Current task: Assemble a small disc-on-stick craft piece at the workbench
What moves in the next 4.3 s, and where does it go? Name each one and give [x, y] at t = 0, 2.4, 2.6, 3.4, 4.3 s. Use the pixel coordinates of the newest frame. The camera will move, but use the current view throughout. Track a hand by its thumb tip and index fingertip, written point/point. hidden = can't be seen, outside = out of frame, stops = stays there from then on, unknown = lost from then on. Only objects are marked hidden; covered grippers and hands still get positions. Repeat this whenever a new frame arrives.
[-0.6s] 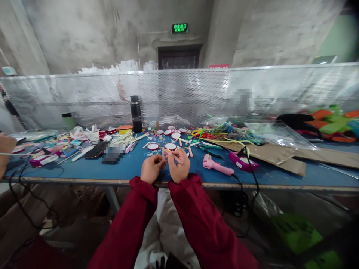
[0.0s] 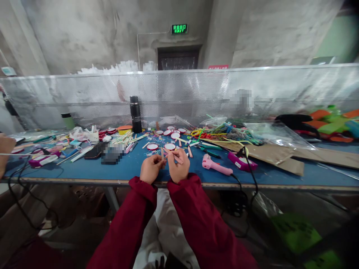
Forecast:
right hand: [171, 152]/[170, 156] [162, 154]/[167, 151] [162, 153]/[167, 151] [163, 153]/[168, 150] [169, 154]/[169, 157]

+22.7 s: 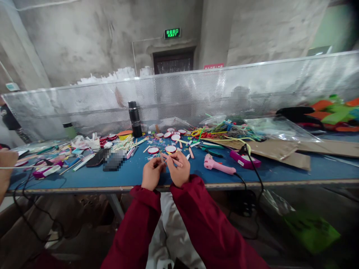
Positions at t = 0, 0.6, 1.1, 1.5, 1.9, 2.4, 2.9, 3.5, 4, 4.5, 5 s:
left hand: [166, 162]/[165, 162] [166, 162]/[166, 161] [166, 162]/[165, 162] [167, 162]/[166, 163] [166, 162]/[165, 162] [166, 162]/[166, 162] [164, 159]/[164, 163] [163, 160]/[160, 156] [166, 163]/[164, 163] [163, 163]/[160, 163] [164, 163]/[162, 157]
right hand: [170, 157]/[169, 160] [170, 156]/[169, 159] [171, 156]/[170, 160] [169, 157]/[168, 160] [170, 156]/[169, 160] [169, 157]/[169, 160] [166, 154]/[166, 153] [162, 158]/[166, 155] [163, 157]/[168, 154] [172, 153]/[169, 152] [170, 156]/[171, 161]

